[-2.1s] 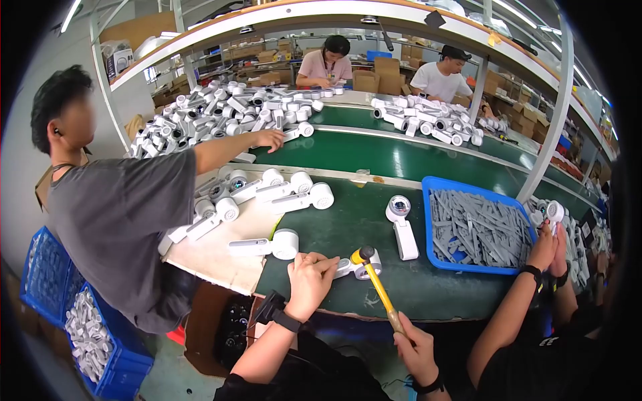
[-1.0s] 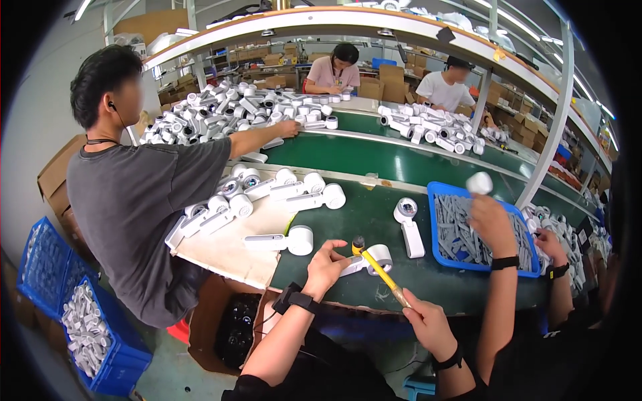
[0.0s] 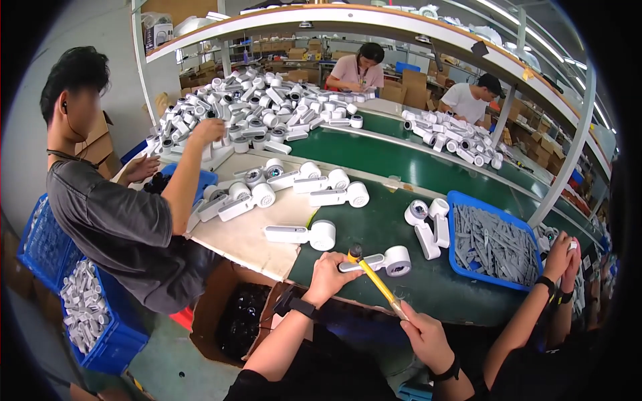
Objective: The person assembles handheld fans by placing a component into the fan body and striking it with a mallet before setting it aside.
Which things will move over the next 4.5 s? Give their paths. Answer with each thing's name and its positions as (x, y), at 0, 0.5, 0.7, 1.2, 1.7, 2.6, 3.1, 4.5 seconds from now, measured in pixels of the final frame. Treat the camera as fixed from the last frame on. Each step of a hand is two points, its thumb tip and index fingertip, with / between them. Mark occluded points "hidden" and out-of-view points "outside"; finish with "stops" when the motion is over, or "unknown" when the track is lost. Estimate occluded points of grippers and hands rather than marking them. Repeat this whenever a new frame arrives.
yellow-handled mallet: (378, 283) (367, 288) (369, 283) (387, 283) (396, 281) (446, 288) (441, 291) (399, 274)
white handheld fan: (380, 263) (381, 261) (382, 259) (380, 259) (382, 258) (310, 206) stops
white handheld fan: (421, 228) (421, 228) (421, 228) (421, 228) (421, 228) (415, 225) (419, 222) (383, 259)
left hand: (358, 272)/(351, 263) (359, 272)/(350, 261) (358, 267)/(351, 256) (359, 270)/(353, 258) (356, 268)/(350, 259) (421, 254)/(408, 231) (419, 249)/(404, 226) (358, 272)/(353, 261)
right hand: (405, 326)/(405, 304) (396, 327)/(394, 305) (398, 324)/(398, 301) (406, 327)/(409, 305) (410, 323)/(414, 302) (472, 236)/(473, 209) (441, 319)/(446, 296) (413, 325)/(415, 303)

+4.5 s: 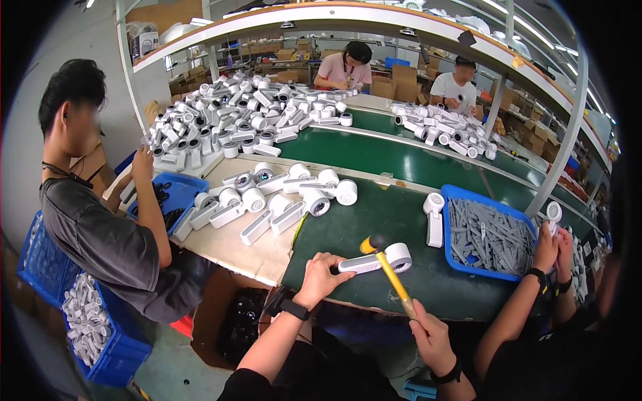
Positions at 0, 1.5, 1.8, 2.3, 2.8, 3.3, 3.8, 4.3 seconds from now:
yellow-handled mallet: (392, 277) (404, 280) (391, 284) (365, 286) (343, 294) (376, 277) (378, 276) (351, 291)
white handheld fan: (376, 262) (372, 264) (349, 259) stops
left hand: (351, 275)/(346, 265) (351, 274)/(345, 261) (322, 260)/(335, 264) (328, 277)/(322, 269) stops
right hand: (410, 327)/(411, 304) (419, 330)/(422, 305) (408, 333)/(410, 309) (393, 326)/(392, 302) (377, 335)/(374, 313) (399, 318)/(399, 296) (399, 318)/(401, 296) (379, 332)/(378, 309)

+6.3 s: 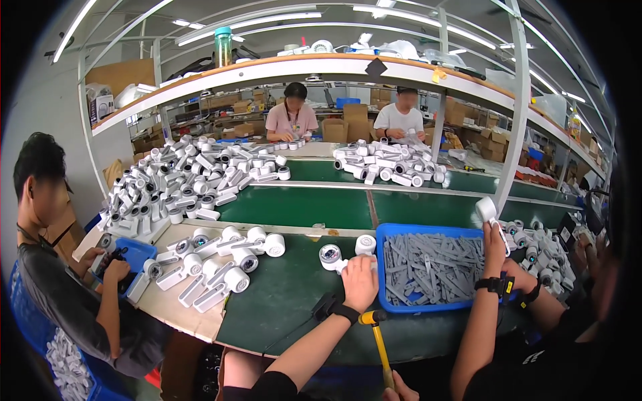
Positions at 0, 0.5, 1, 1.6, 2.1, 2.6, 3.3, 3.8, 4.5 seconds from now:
yellow-handled mallet: hidden hidden hidden (347, 348) (307, 341) (293, 329) (270, 343) (280, 342) (306, 325)
white handheld fan: (366, 254) (364, 261) (354, 275) (322, 308) stops
white handheld fan: (337, 263) (316, 275) (316, 275) (300, 277) (253, 319) stops
left hand: (372, 272)/(368, 260) (384, 278)/(376, 262) (363, 291)/(362, 277) (301, 296)/(293, 277) (263, 330)/(258, 319) stops

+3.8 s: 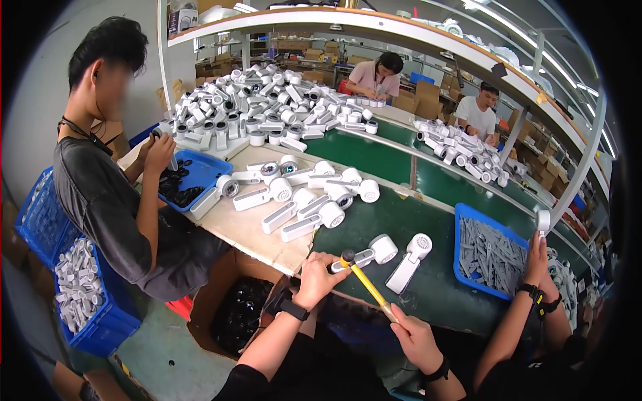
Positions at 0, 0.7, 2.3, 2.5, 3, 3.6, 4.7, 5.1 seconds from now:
yellow-handled mallet: (370, 287) (395, 275) (375, 274) (361, 276) (363, 274) (384, 277) (429, 298) (405, 288)
white handheld fan: (409, 262) (409, 262) (409, 262) (409, 262) (409, 262) (409, 262) (407, 261) (383, 262)
white handheld fan: (367, 256) (367, 259) (350, 257) (351, 256) (349, 258) (337, 226) (309, 199) (309, 199)
left hand: (347, 273)/(340, 264) (346, 274)/(341, 262) (336, 271)/(328, 263) (337, 270)/(327, 262) (336, 270)/(326, 261) (328, 241)/(323, 229) (399, 289)/(400, 260) (363, 276)/(359, 265)
right hand: (395, 328)/(397, 306) (409, 316)/(413, 295) (393, 320)/(394, 299) (385, 324)/(385, 302) (388, 321)/(389, 299) (401, 322)/(404, 300) (427, 341)/(434, 322) (414, 334)/(419, 313)

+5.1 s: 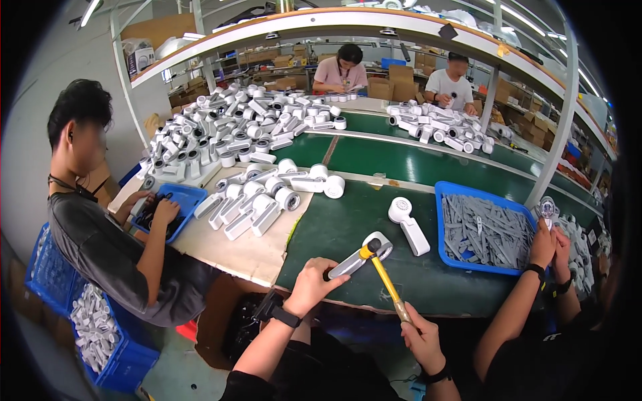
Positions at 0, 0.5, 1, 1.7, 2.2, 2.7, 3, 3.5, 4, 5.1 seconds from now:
yellow-handled mallet: (387, 281) (381, 275) (366, 282) (362, 289) (384, 275) (389, 273) (362, 275) (345, 259) (335, 269) (356, 269)
white handheld fan: (359, 258) (355, 257) (357, 257) (358, 255) (356, 258) (347, 255) (320, 252) (321, 251) (320, 251) (301, 242)
left hand: (342, 275)/(336, 265) (341, 274)/(335, 267) (344, 276)/(335, 267) (344, 278)/(334, 269) (342, 277)/(334, 268) (320, 261)/(327, 255) (306, 264)/(297, 252) (309, 267)/(301, 260) (311, 268)/(302, 260) (289, 259)/(278, 254)
right hand: (404, 327)/(407, 304) (402, 321)/(404, 297) (396, 326)/(394, 303) (394, 329)/(393, 306) (407, 314)/(407, 292) (409, 319)/(408, 296) (389, 317)/(387, 293) (373, 305)/(373, 281) (369, 309)/(364, 286) (384, 309)/(385, 287)

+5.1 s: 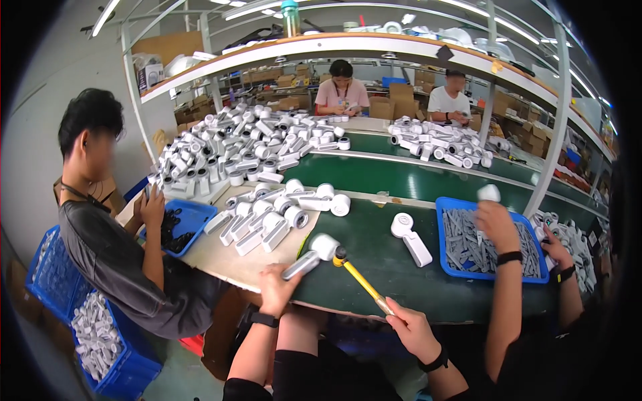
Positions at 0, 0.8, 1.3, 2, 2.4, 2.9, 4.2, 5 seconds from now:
yellow-handled mallet: (363, 282) (422, 281) (390, 287) (384, 285) (398, 272) (399, 269) (390, 280) (398, 284)
white handheld fan: (310, 258) (277, 247) stops
white handheld fan: (410, 238) (400, 235) (373, 267) stops
left hand: (297, 274)/(287, 269) (405, 256)/(390, 248) (348, 277)/(343, 264) (346, 282)/(341, 271) stops
right hand: (391, 319)/(391, 297) (432, 317)/(438, 299) (410, 328)/(414, 306) (408, 322)/(408, 300) (413, 320)/(413, 299) (414, 321)/(415, 298) (409, 325)/(408, 304) (418, 322)/(421, 300)

